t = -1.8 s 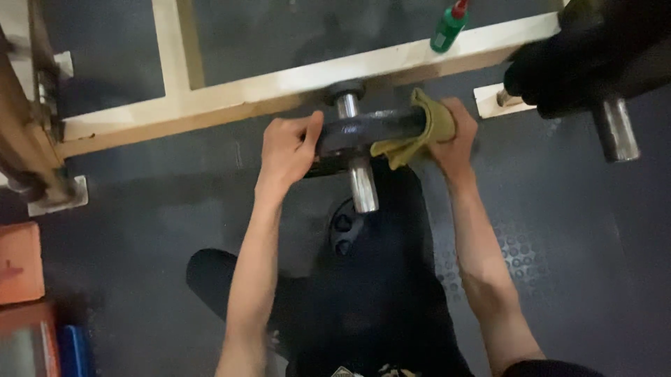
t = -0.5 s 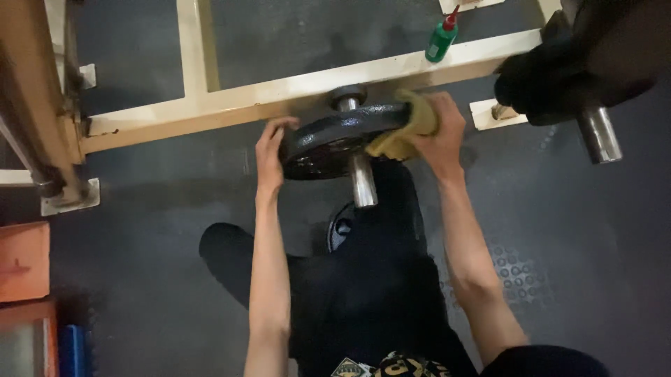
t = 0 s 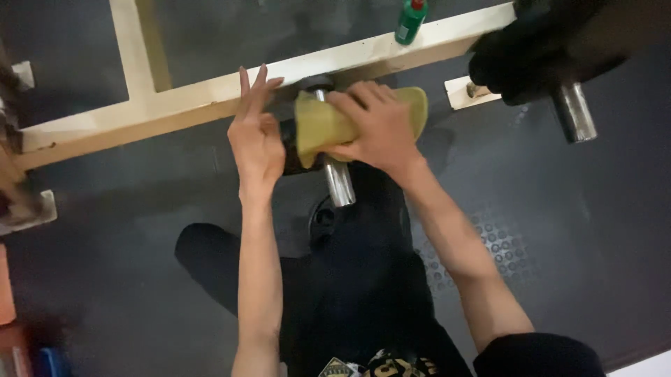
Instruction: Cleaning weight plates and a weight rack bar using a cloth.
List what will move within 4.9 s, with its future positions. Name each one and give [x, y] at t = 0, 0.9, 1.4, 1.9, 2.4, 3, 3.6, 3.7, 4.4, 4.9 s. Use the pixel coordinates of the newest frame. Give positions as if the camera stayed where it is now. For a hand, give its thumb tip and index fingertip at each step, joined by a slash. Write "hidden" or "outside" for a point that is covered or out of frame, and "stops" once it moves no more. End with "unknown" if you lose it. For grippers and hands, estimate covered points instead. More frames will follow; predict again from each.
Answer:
yellow-green cloth: [341, 124] [412, 126] [392, 104] [395, 113] [375, 146] [378, 101] [360, 107] [363, 106] [392, 115] [380, 150]
large black weight plate: [330, 136] [341, 137] [335, 132] [331, 112] [326, 120] [324, 130] [319, 127] [314, 127] [311, 129] [306, 136]
left hand: [268, 102]/[278, 77] [245, 146]/[263, 157] [287, 86]/[295, 90] [265, 77]/[267, 111] [257, 76]/[264, 98] [259, 95]/[267, 122] [245, 105]/[243, 131] [239, 108]/[235, 139] [219, 156]/[216, 148] [197, 155]/[208, 163]
right hand: [322, 150]/[327, 97] [417, 110]/[426, 94] [310, 141]/[315, 82] [389, 102]/[396, 89] [417, 124]/[414, 117] [290, 140]/[298, 87] [340, 132]/[356, 78] [346, 132]/[363, 79] [376, 112]/[393, 91] [398, 131]/[404, 120]

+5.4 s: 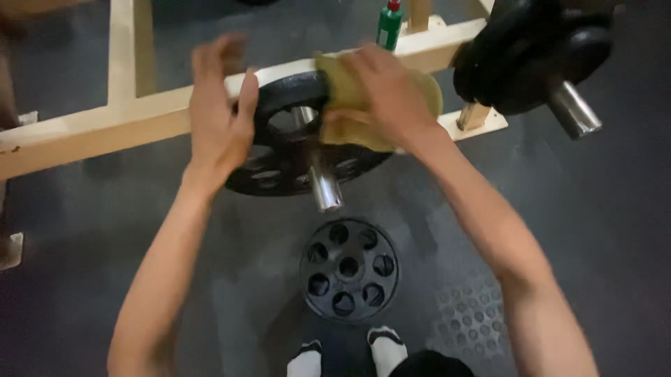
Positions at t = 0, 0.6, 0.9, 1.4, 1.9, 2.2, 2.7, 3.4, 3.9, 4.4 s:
yellow-green cloth: [362, 105] [335, 85] [354, 83] [370, 102] [374, 104] [380, 107] [382, 153] [360, 113] [397, 142] [392, 147]
large black weight plate: [309, 136] [296, 112] [293, 105] [288, 117] [290, 121] [294, 123] [293, 134] [304, 152] [307, 137] [320, 128]
left hand: [248, 75]/[230, 38] [283, 111]/[257, 85] [269, 120]/[246, 88] [222, 150]/[205, 132] [210, 154]/[190, 136] [202, 171]/[198, 168] [201, 175]/[193, 160] [258, 82]/[287, 29] [221, 78]/[249, 20] [292, 113]/[262, 37]
right hand: [332, 119]/[343, 55] [315, 108]/[331, 40] [337, 112]/[354, 47] [352, 125]/[370, 72] [356, 125]/[372, 76] [367, 120]/[381, 79] [397, 135]/[400, 123] [283, 143]/[289, 74] [399, 128]/[410, 111] [404, 146]/[415, 129]

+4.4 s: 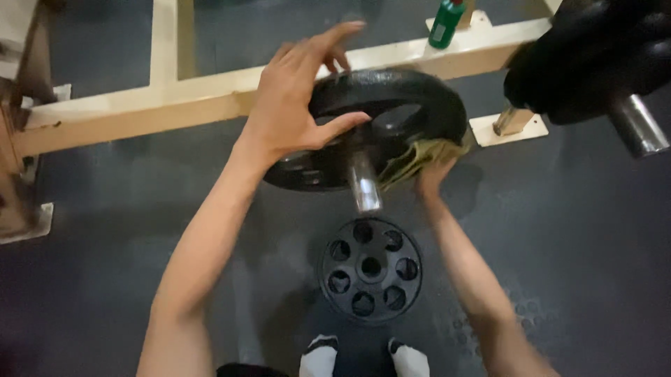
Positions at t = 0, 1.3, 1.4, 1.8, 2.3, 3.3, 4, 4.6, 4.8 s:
yellow-green cloth: [421, 157] [448, 149] [449, 150] [432, 142] [429, 120] [401, 150] [383, 153] [381, 161] [380, 176]
large black weight plate: [362, 131] [381, 121] [382, 121] [373, 107] [370, 84] [353, 71] stops
left hand: [367, 113]/[355, 34] [277, 125]/[255, 76] [281, 125]/[258, 75] [287, 92]/[258, 40] [293, 64]/[273, 19] [379, 127]/[382, 125] [362, 99]/[370, 114] [353, 119]/[357, 124] [351, 134]/[359, 137]
right hand: [434, 157]/[447, 142] [440, 141]/[477, 134] [437, 140]/[476, 134] [439, 137]/[451, 126] [417, 117]/[452, 110] [433, 151]/[435, 101] [378, 117]/[376, 118] [371, 128]/[371, 120] [368, 142]/[368, 134]

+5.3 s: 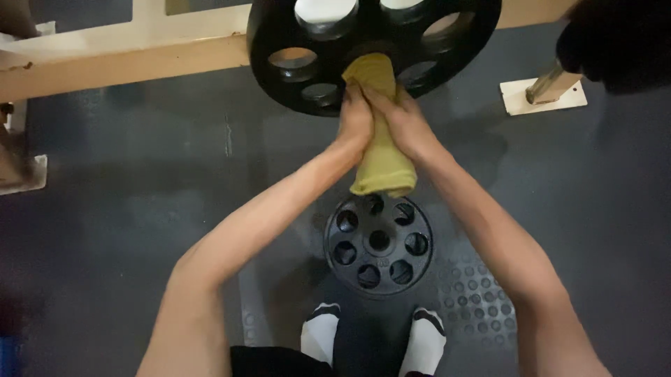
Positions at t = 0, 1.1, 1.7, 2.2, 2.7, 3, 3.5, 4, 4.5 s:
yellow-green cloth: [381, 136] [381, 179] [372, 130] [371, 125] [370, 155] [376, 158] [367, 131] [369, 147] [368, 172]
left hand: [351, 83]/[364, 86] [351, 129]/[376, 133] [354, 69]/[361, 77] [352, 74]/[364, 88] [364, 124]/[376, 134] [377, 130]/[371, 132] [342, 56]/[363, 85] [349, 99]/[368, 107] [348, 121]/[374, 144]
right hand: [373, 94]/[369, 93] [376, 152]/[401, 128] [363, 76]/[376, 82] [361, 77]/[371, 78] [367, 146]/[381, 126] [369, 183]/[382, 144] [355, 79]/[358, 79] [349, 113]/[365, 95] [383, 147]/[371, 144]

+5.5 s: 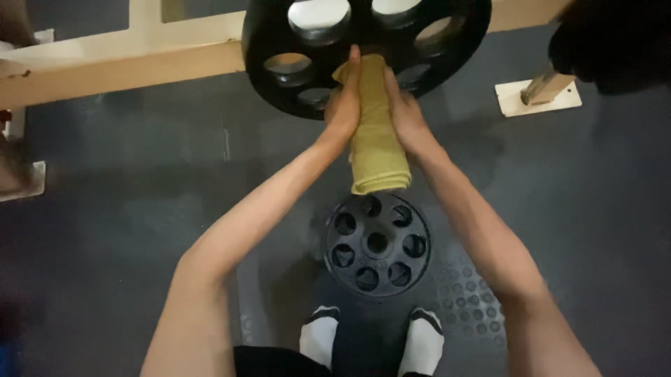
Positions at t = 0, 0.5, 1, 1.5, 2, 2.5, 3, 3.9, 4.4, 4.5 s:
yellow-green cloth: [373, 128] [389, 123] [345, 15] outside [434, 75] [418, 35] [391, 148] [430, 261] [448, 258] [456, 259]
large black weight plate: [365, 38] [365, 38] [375, 63] [357, 51] [350, 63] [367, 66] [337, 92] stops
medium black weight plate: [377, 244] [377, 244] [377, 244] [377, 244] [377, 244] [377, 244] [377, 244] [373, 235] [374, 271] [375, 267]
left hand: [351, 58]/[353, 80] [388, 59]/[358, 73] [281, 32]/[279, 45] [253, 12]/[260, 26] [254, 22]/[265, 28] [279, 45]/[281, 18] [282, 162]/[262, 139] [336, 210]/[334, 200] [314, 258]/[311, 241] [304, 264]/[301, 245]
right hand: [390, 75]/[371, 95] [386, 137]/[426, 63] [320, 45]/outside [408, 16]/outside [444, 67]/[466, 45] [438, 14]/outside [415, 135]/[425, 127] [421, 230]/[425, 221] [434, 257]/[439, 243] [442, 260]/[450, 243]

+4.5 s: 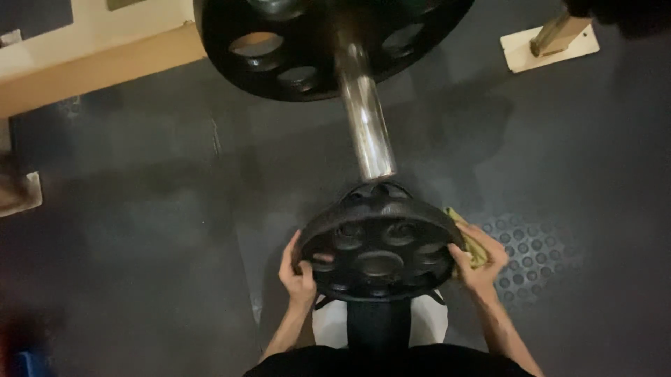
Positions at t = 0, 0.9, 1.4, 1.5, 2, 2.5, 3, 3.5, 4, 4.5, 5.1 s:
yellow-green cloth: [469, 244] [517, 155] [533, 64] [531, 39] outside [430, 199] [425, 223] [421, 249] [432, 218] [463, 134] [463, 68]
medium black weight plate: [379, 253] [383, 185] [369, 97] [362, 78] [342, 42] [338, 25] stops
small black weight plate: [377, 192] [377, 192] [377, 192] [377, 192] [377, 192] [377, 192] [370, 214] [369, 223] [359, 233] [364, 162] [362, 110]
left hand: [302, 254]/[299, 233] [280, 232]/[262, 200] [262, 144]/[181, 137] [259, 122]/[191, 120] [244, 83]/[177, 61] [330, 190]/[315, 168] [335, 210]/[323, 185] [343, 201]/[335, 175] [321, 245]/[308, 221] [300, 184]/[289, 151] [303, 146]/[271, 145]
right hand: [453, 245]/[462, 225] [501, 181]/[511, 147] [469, 91]/[544, 47] [464, 61]/[549, 15] [442, 8]/outside [415, 185]/[421, 164] [398, 206]/[422, 180] [405, 231]/[419, 200] [412, 233]/[402, 208] [437, 156]/[438, 109] [436, 104]/[445, 48]

